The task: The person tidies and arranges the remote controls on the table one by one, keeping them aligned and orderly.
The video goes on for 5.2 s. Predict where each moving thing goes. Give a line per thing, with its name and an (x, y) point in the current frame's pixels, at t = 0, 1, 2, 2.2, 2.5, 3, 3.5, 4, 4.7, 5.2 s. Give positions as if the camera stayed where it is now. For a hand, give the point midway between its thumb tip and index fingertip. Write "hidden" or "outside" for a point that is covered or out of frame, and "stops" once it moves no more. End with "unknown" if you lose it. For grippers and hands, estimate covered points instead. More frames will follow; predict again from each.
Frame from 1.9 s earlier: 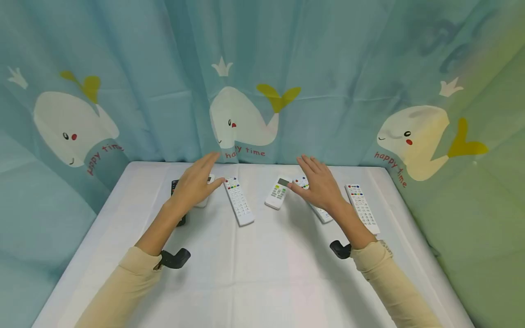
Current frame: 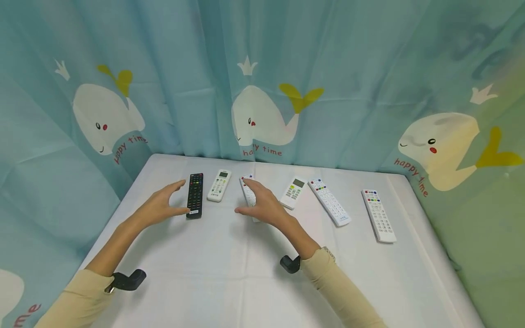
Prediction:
black remote control: (195, 196) (195, 196) (195, 195) (195, 194) (195, 194) (194, 195) (187, 198) (186, 199) (179, 204) (171, 217)
left hand: (185, 196) (184, 208) (186, 209) (187, 208) (188, 208) (187, 209) (181, 212) (179, 213) (171, 219) (160, 231)
right hand: (239, 195) (203, 211) (199, 210) (197, 210) (195, 211) (194, 209) (190, 213) (188, 214) (179, 221) (168, 233)

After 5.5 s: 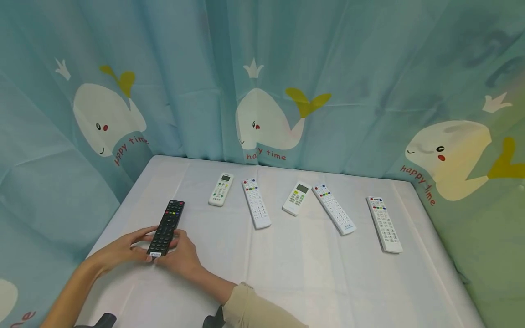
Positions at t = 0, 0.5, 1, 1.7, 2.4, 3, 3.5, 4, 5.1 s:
black remote control: (167, 228) (161, 236) (159, 239) (158, 240) stops
left hand: (153, 242) (147, 250) (143, 254) (142, 255) (146, 224) (175, 202) (195, 190) (206, 181) (218, 175)
right hand: (163, 244) (156, 253) (154, 257) (154, 259) (171, 244) (202, 215) (218, 204) (220, 203) (221, 200)

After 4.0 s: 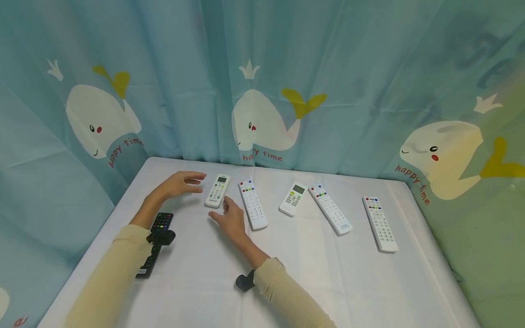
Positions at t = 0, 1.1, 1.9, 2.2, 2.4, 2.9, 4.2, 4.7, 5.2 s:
small white remote with screen and teal buttons: (217, 190) (217, 191) (219, 191) (217, 192) (217, 193) (215, 195) (207, 211) (202, 221) (197, 232)
left hand: (203, 182) (215, 176) (216, 180) (214, 181) (214, 182) (212, 183) (204, 197) (200, 208) (196, 218)
right hand: (217, 205) (217, 201) (218, 200) (217, 201) (216, 203) (217, 204) (210, 221) (205, 232) (200, 244)

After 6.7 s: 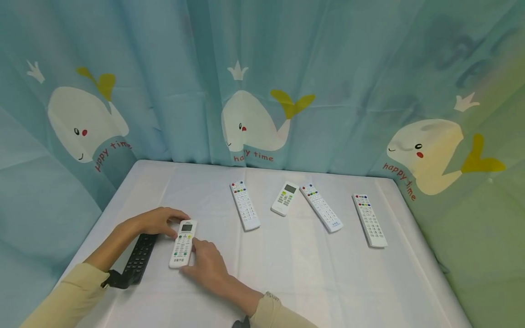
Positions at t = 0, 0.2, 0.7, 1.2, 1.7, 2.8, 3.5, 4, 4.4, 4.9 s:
left hand: (182, 231) (182, 232) (181, 234) (180, 235) (180, 234) (205, 204) (222, 196) (229, 192) (232, 189) (234, 190)
right hand: (184, 257) (184, 258) (183, 262) (182, 262) (182, 259) (217, 238) (244, 225) (252, 226) stops

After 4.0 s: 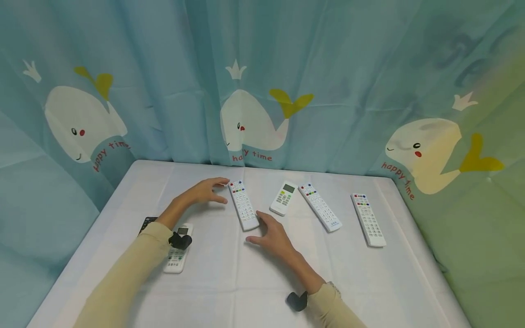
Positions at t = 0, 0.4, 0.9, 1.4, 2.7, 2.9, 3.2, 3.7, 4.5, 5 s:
long white remote with colored buttons: (243, 205) (243, 205) (244, 205) (243, 206) (240, 211) (239, 213) (237, 216) (233, 226) (221, 237) (216, 241)
left hand: (227, 191) (231, 188) (232, 190) (235, 190) (233, 194) (232, 196) (231, 199) (228, 207) (221, 217) (218, 221)
right hand: (251, 226) (251, 226) (250, 225) (249, 224) (245, 228) (244, 230) (242, 234) (234, 245) (222, 257) (219, 261)

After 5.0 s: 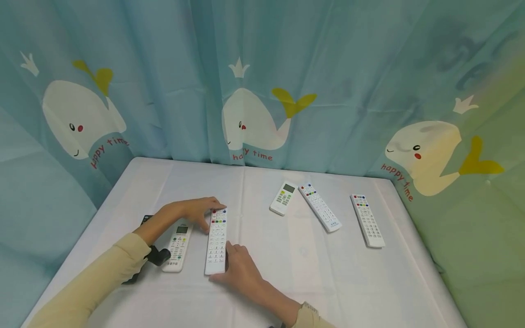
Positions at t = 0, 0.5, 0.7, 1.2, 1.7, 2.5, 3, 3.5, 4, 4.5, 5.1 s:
long white remote with colored buttons: (217, 241) (211, 245) stops
left hand: (218, 220) (213, 224) (213, 225) (213, 226) (211, 224) (232, 207) (246, 206) (259, 207) (266, 210) (272, 210) (277, 209)
right hand: (219, 261) (213, 266) (211, 267) (211, 269) (212, 270) (239, 244) (266, 221) (288, 199) (295, 191) stops

